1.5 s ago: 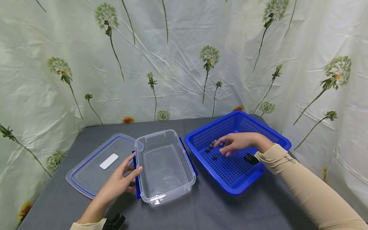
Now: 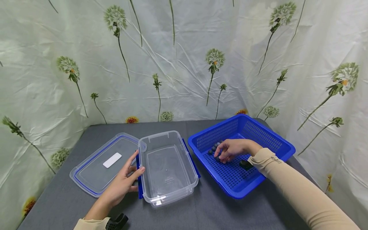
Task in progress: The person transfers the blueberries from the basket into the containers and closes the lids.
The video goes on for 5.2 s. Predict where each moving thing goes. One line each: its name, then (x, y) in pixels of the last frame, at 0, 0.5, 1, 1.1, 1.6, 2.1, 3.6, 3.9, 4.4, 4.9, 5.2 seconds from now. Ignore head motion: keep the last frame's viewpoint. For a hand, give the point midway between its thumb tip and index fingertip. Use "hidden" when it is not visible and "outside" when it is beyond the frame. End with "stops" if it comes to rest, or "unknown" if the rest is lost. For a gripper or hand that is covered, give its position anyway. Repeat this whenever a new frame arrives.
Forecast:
blueberry: (218, 158) (219, 150) (222, 138) (219, 137) (206, 129) (178, 130) (155, 157) (152, 161) stops
right hand: (217, 160) (219, 150) (219, 139) (218, 137) (205, 129) (178, 130) (151, 153) (153, 152) (159, 144) (173, 134) (181, 131)

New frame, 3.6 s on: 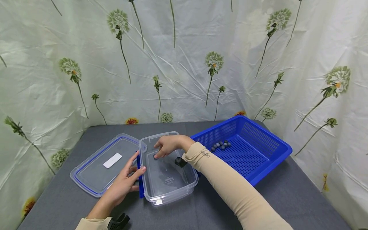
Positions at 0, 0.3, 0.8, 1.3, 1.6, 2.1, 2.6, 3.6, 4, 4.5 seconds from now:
right hand: (151, 153) (153, 152) (160, 144) (174, 134) (181, 131) (190, 130) (198, 134) (205, 149) (206, 152) (207, 153)

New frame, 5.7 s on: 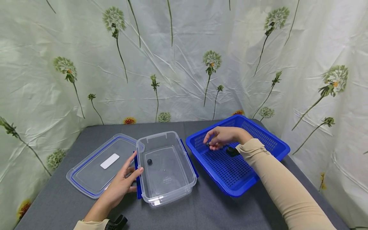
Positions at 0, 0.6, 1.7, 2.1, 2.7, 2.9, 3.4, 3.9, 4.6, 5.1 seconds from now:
blueberry: (208, 144) (204, 140) (181, 140) (172, 144) (162, 153) (160, 156) (156, 159) (151, 156) stops
right hand: (207, 145) (202, 141) (179, 141) (170, 145) (160, 154) (158, 157) (154, 157) (156, 155) (166, 145) (177, 138)

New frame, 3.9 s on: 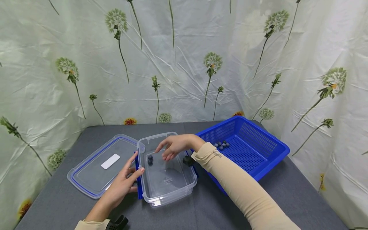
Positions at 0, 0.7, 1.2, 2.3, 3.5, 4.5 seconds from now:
right hand: (157, 155) (166, 146) (178, 138) (205, 137) (211, 148) (210, 150)

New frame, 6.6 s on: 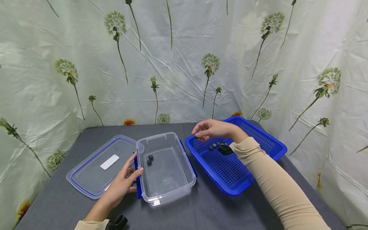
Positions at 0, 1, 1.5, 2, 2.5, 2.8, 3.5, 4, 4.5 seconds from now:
blueberry: (195, 135) (169, 146) (157, 156) (154, 161) stops
right hand: (194, 136) (167, 146) (155, 156) (151, 162) (151, 160) (153, 158) (161, 149) (170, 143) (182, 135)

